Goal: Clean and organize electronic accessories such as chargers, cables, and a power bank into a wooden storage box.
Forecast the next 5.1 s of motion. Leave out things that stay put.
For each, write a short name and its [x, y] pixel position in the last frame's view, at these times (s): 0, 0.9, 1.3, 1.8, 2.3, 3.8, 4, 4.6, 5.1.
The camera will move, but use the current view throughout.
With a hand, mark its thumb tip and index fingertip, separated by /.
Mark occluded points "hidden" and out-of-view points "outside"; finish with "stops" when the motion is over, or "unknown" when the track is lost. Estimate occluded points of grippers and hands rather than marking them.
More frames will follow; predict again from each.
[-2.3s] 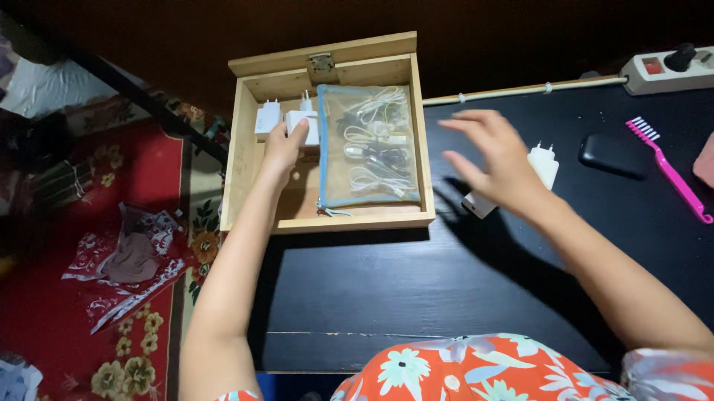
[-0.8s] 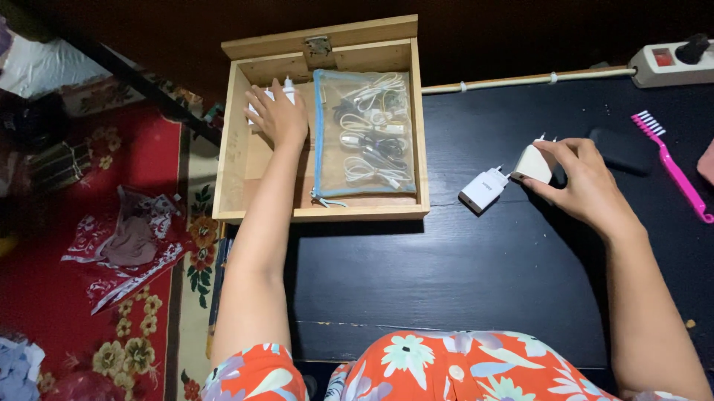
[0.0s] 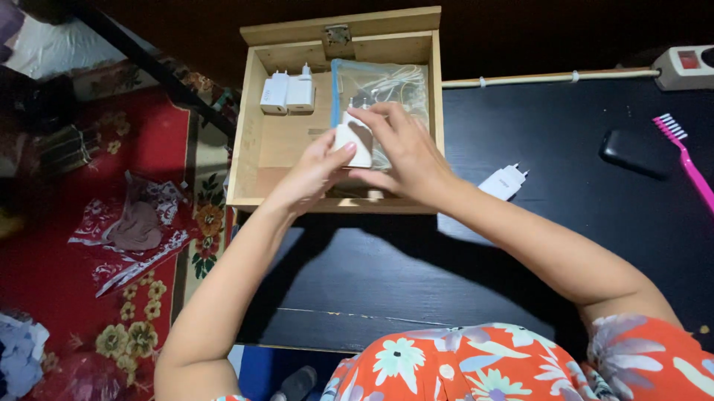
cream charger: [354, 141] [274, 127] [278, 125] [266, 138] [266, 138] [273, 135] [286, 140] stops
small white charger with logo: [503, 184] [489, 188] [494, 181] [397, 151] [298, 137] [313, 137] stops
black power bank: [636, 153] [636, 153] [636, 153] [636, 153] [636, 153] [552, 100] [393, 125] [289, 189] [291, 193]
left hand: [349, 141]/[357, 129] [281, 135]/[250, 115] [291, 138]/[260, 118] [375, 139]/[384, 122] [306, 137]/[288, 121] [283, 152]/[279, 151] [260, 152]/[254, 143] [256, 170]/[245, 152] [256, 168]/[253, 152]
right hand: [360, 175]/[360, 116] [492, 218]/[508, 171] [483, 202]/[502, 159] [399, 181]/[404, 116] [561, 168]/[607, 122] [530, 111]/[549, 79] [395, 124]/[388, 100] [293, 194]/[290, 176] [287, 184]/[283, 165]

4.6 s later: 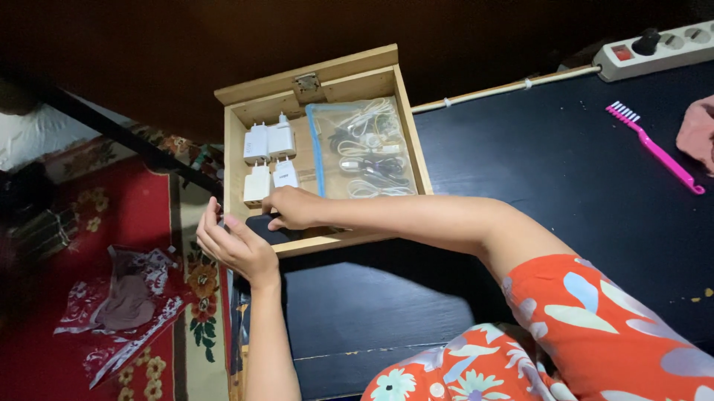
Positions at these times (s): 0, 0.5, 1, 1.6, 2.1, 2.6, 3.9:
wooden drawer box: [324, 159] [324, 159] [324, 159] [324, 159] [324, 159] [322, 161] [629, 229]
large white charger: [280, 139] [280, 139] [280, 139] [280, 139] [280, 139] [278, 143] [568, 172]
cream charger: [257, 185] [257, 185] [257, 185] [257, 185] [257, 185] [254, 191] [515, 216]
small white charger with logo: [284, 176] [284, 176] [284, 176] [284, 176] [284, 176] [283, 184] [548, 225]
black power bank: [266, 227] [268, 231] [265, 227] [265, 227] [265, 227] [271, 240] [502, 287]
pink cleaning brush: [654, 147] [654, 147] [655, 135] outside outside stops
left hand: [228, 216]/[215, 200] [227, 214]/[222, 199] [216, 212]/[216, 198] [191, 224]/[191, 212] [218, 199]/[215, 199] [230, 210]/[225, 204] [466, 238]/[462, 225]
right hand: [271, 232]/[265, 214] [262, 224]/[255, 206] [614, 148]/[644, 124] outside [418, 134]/[420, 121] [393, 149]/[388, 121] outside

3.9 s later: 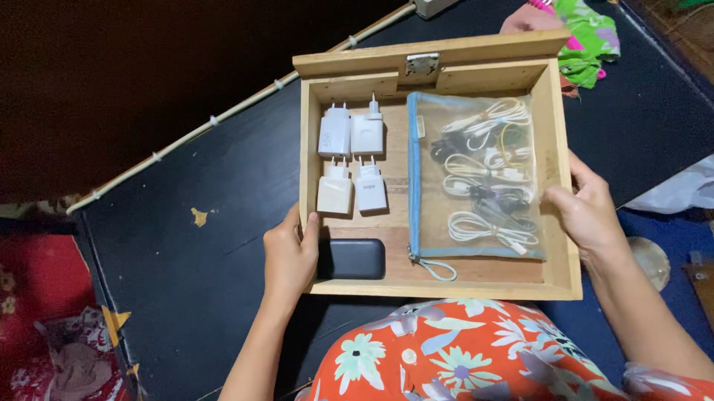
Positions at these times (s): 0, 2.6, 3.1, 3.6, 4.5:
wooden drawer box: [435, 176] [389, 162] [507, 182] [627, 262] [627, 264]
large white charger: [368, 134] [358, 75] [574, 109] [704, 272] [674, 263]
cream charger: [335, 192] [291, 110] [561, 164] [699, 191] [663, 203]
small white charger with logo: [370, 189] [323, 128] [486, 97] [660, 215] [636, 219]
black power bank: [351, 258] [260, 182] [379, 82] [629, 150] [616, 179]
left hand: [313, 215]/[309, 200] [304, 230]/[289, 221] [350, 150]/[342, 110] [553, 156]/[553, 131] [540, 164]/[550, 156]
right hand: [547, 194]/[539, 148] [493, 24]/[483, 38] [638, 154]/[603, 164] outside/[699, 375] [672, 334]/[663, 322]

